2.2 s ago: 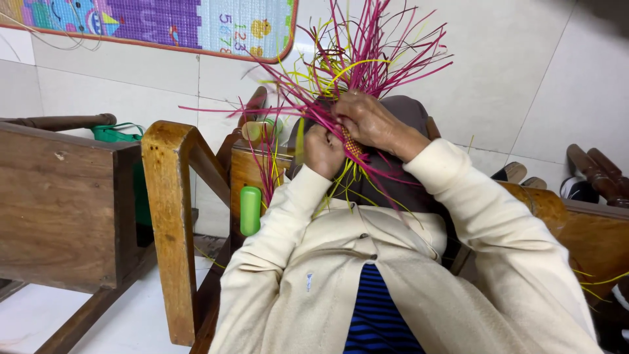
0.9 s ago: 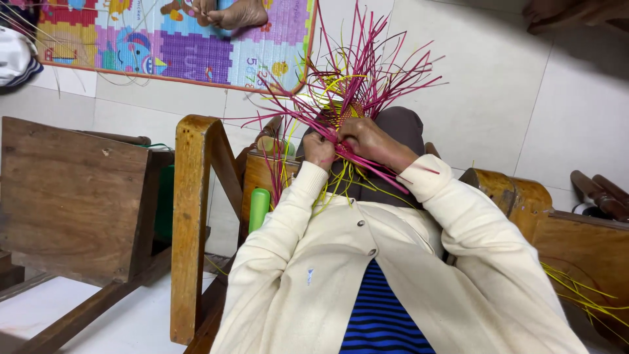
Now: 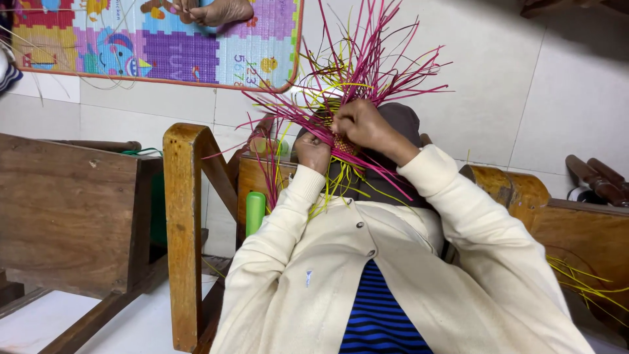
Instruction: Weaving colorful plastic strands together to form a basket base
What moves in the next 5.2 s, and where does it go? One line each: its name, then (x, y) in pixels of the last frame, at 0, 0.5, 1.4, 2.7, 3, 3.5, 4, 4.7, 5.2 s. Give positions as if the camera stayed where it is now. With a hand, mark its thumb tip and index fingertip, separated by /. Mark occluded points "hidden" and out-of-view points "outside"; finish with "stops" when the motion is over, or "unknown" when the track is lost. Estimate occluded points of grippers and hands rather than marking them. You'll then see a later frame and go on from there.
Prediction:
right hand: (333, 124)/(331, 128) (349, 142)/(348, 144) (341, 128)/(338, 126) (342, 132)/(334, 126) (341, 135)/(337, 129) (315, 195)/(314, 193) (331, 142)/(327, 138) (320, 138)/(321, 136) (322, 135)/(323, 136)

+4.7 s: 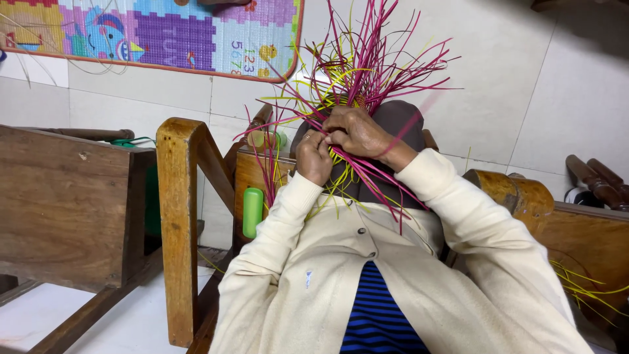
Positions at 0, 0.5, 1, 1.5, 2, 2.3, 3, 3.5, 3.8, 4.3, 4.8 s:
left hand: (324, 140)/(328, 142) (327, 142)/(334, 145) (331, 141)/(335, 138) (326, 140)/(333, 141) (330, 140)/(337, 138) (333, 137)/(334, 139) (334, 132)/(341, 134) (328, 133)/(333, 131) (331, 132)/(331, 130) (333, 133)/(336, 137) (334, 130)/(334, 127)
right hand: (325, 137)/(326, 134) (327, 133)/(328, 134) (343, 145)/(346, 151) (312, 110)/(309, 122) (339, 141)/(339, 143) (317, 129)/(315, 130) (349, 136)/(355, 142) (317, 109)/(313, 114) (334, 133)/(334, 127) (327, 128)/(324, 128) (337, 132)/(337, 128)

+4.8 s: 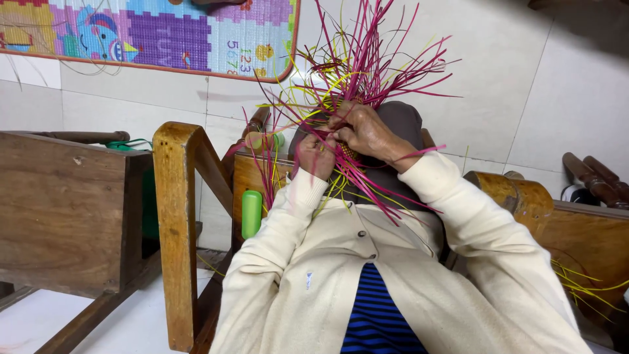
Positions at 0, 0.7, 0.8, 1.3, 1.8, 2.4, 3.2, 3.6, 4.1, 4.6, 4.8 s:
pink and yellow woven basket base: (343, 116) (345, 119) (344, 117) (342, 117) (344, 117) (322, 126) stops
left hand: (333, 131)/(332, 127) (333, 129)/(335, 129) (332, 131)/(335, 130) (331, 130)/(333, 130) (329, 129)/(332, 133) (297, 140)/(301, 141) (292, 138)/(295, 140) (291, 139)/(291, 137) (292, 139)/(294, 140) stops
right hand: (335, 133)/(335, 128) (354, 134)/(358, 141) (347, 128)/(349, 137) (336, 125)/(336, 126) (343, 152)/(344, 155) (327, 193)/(325, 174) (354, 189)/(333, 199) (343, 130)/(345, 116) (346, 141)/(328, 115) (346, 116)/(373, 101) (346, 123)/(356, 106)

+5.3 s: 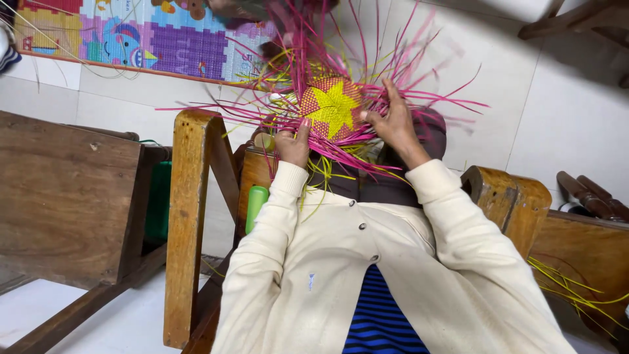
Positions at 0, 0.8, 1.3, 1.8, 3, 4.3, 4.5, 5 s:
pink and yellow woven basket base: (331, 108) (333, 126) (342, 118) (342, 118) (346, 121) stops
left hand: (305, 125)/(305, 135) (319, 137)/(317, 147) (334, 130)/(329, 126) (333, 129)/(328, 121) (325, 138)/(327, 135) (320, 137)/(325, 132) stops
right hand: (363, 113)/(383, 78) (351, 150)/(352, 143) (336, 139)/(337, 123) (335, 127)/(329, 119) (331, 165)/(331, 157) (357, 125)/(355, 123) (361, 122)/(359, 118) (351, 124)/(354, 117)

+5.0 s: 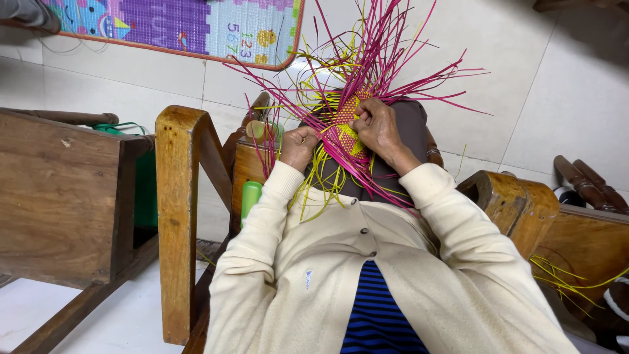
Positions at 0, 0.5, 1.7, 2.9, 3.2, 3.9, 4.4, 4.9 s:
left hand: (318, 135)/(324, 131) (318, 134)/(323, 131) (316, 134)/(321, 131) (314, 135)/(320, 132) (314, 134)/(320, 129) (309, 143)/(313, 136) (322, 135)/(327, 133) (320, 141)/(323, 138)
right hand: (353, 121)/(357, 114) (347, 121)/(348, 117) (340, 126)/(342, 117) (330, 132)/(341, 119) (332, 136)/(339, 123) (336, 143)/(334, 148) (337, 142)/(336, 149) (310, 121)/(308, 126)

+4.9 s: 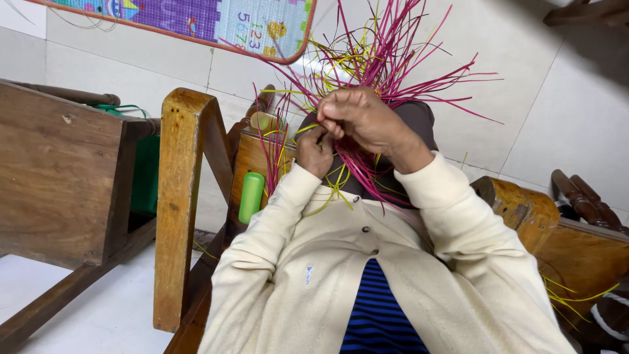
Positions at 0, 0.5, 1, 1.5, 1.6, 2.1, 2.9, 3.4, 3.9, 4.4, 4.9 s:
right hand: (323, 112)/(321, 118) (320, 129)/(321, 128) (303, 175)/(298, 170) (330, 133)/(326, 125) (322, 127)/(319, 117) (338, 143)/(333, 145) (336, 148)/(336, 147) (337, 149)/(336, 148) (329, 131)/(320, 125) (336, 151)/(339, 152) (344, 143)/(345, 148)

